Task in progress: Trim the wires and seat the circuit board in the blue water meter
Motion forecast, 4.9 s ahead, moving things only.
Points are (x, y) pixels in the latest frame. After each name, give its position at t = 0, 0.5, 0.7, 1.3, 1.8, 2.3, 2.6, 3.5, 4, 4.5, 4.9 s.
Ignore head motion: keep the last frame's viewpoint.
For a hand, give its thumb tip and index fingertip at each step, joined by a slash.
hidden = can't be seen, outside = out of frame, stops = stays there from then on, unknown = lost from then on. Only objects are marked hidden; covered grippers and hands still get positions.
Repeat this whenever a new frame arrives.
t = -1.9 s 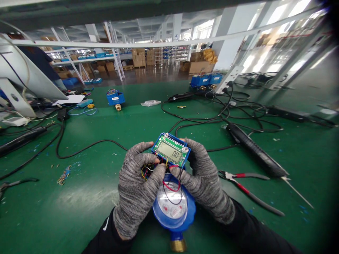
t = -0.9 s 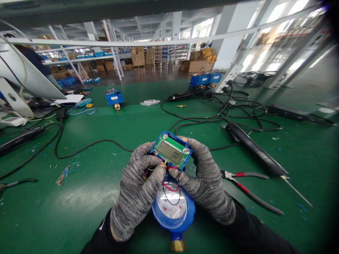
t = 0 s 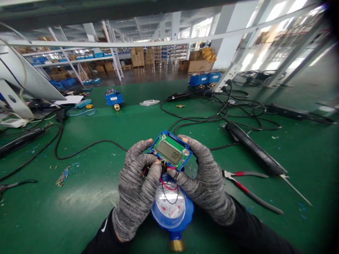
right hand: (171, 169)/(185, 141) (171, 171)/(183, 141) (170, 172)/(182, 142) (167, 168)/(178, 142) (167, 170)/(179, 142) (168, 171)/(179, 143) (170, 167)/(183, 141) (172, 170)/(186, 142) (171, 171)/(183, 144) stops

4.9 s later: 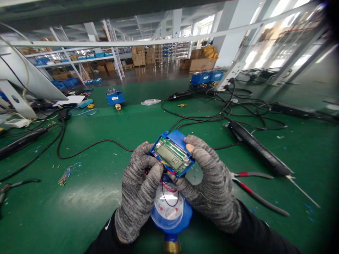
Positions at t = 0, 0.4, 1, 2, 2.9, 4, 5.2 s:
green LCD circuit board in blue holder: (172, 155) (170, 154) (172, 150) (172, 155) (171, 149) (162, 157) (163, 159)
left hand: (160, 165)/(162, 167) (161, 164)/(161, 167) (159, 165)/(157, 165) (161, 164)/(162, 168) (160, 166)/(158, 165) (169, 173)/(154, 145) (172, 173)/(157, 146)
right hand: (173, 174)/(185, 146) (174, 172)/(185, 145) (171, 167)/(186, 141) (172, 174)/(187, 145) (171, 165)/(184, 141) (181, 173)/(179, 163) (175, 173)/(176, 165)

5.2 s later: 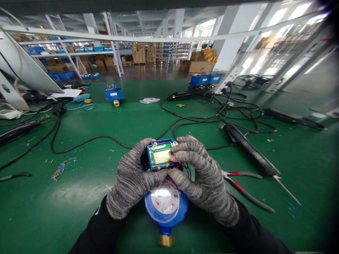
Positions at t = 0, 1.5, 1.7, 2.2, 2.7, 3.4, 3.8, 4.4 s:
green LCD circuit board in blue holder: (162, 155) (163, 156) (157, 152) (159, 156) (163, 160) (159, 160) (155, 157) (159, 160)
blue water meter with brass fitting: (166, 200) (167, 200) (166, 199) (168, 199) (168, 201) (174, 200) (172, 199) (170, 202)
left hand: (170, 169)/(156, 143) (170, 170)/(154, 145) (163, 164)/(146, 142) (163, 165)/(150, 143) (165, 171)/(155, 146) (165, 175)/(151, 144) (163, 173)/(148, 143) (162, 176)/(150, 142)
right hand: (173, 170)/(174, 161) (167, 172)/(176, 140) (179, 163)/(182, 147) (188, 159)/(186, 158) (184, 158)/(185, 159) (181, 156)/(178, 158) (172, 154)/(168, 155) (158, 160)/(153, 160)

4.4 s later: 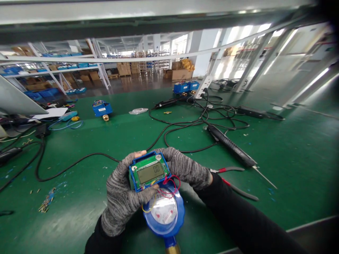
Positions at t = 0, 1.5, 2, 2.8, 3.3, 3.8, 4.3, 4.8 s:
green LCD circuit board in blue holder: (150, 171) (148, 170) (148, 169) (147, 167) (147, 168) (146, 168) (144, 165) (146, 170)
left hand: (155, 186)/(140, 156) (158, 181)/(141, 158) (158, 179)/(141, 157) (157, 179)/(139, 156) (157, 180)/(139, 156) (157, 177)/(139, 156) (152, 176)/(134, 155) (156, 181)/(138, 156)
right hand: (149, 172)/(145, 172) (167, 180)/(170, 180) (174, 175)/(173, 177) (170, 177)/(168, 179) (175, 175)/(172, 171) (173, 171)/(176, 174) (175, 182)/(171, 167) (169, 169)/(172, 175)

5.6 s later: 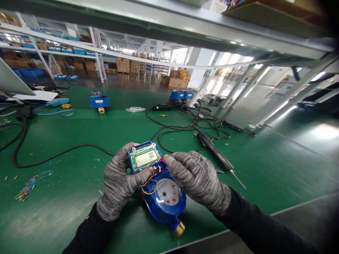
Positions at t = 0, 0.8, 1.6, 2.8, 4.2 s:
green LCD circuit board in blue holder: (145, 157) (148, 161) (149, 162) (152, 166) (145, 161)
left hand: (154, 170)/(137, 148) (154, 174)/(140, 149) (152, 175)/(142, 149) (154, 177)/(147, 152) (151, 177)/(142, 149)
right hand: (174, 166)/(167, 159) (168, 158)/(168, 160) (170, 161)/(165, 158) (169, 167)/(170, 170) (181, 141)/(180, 144)

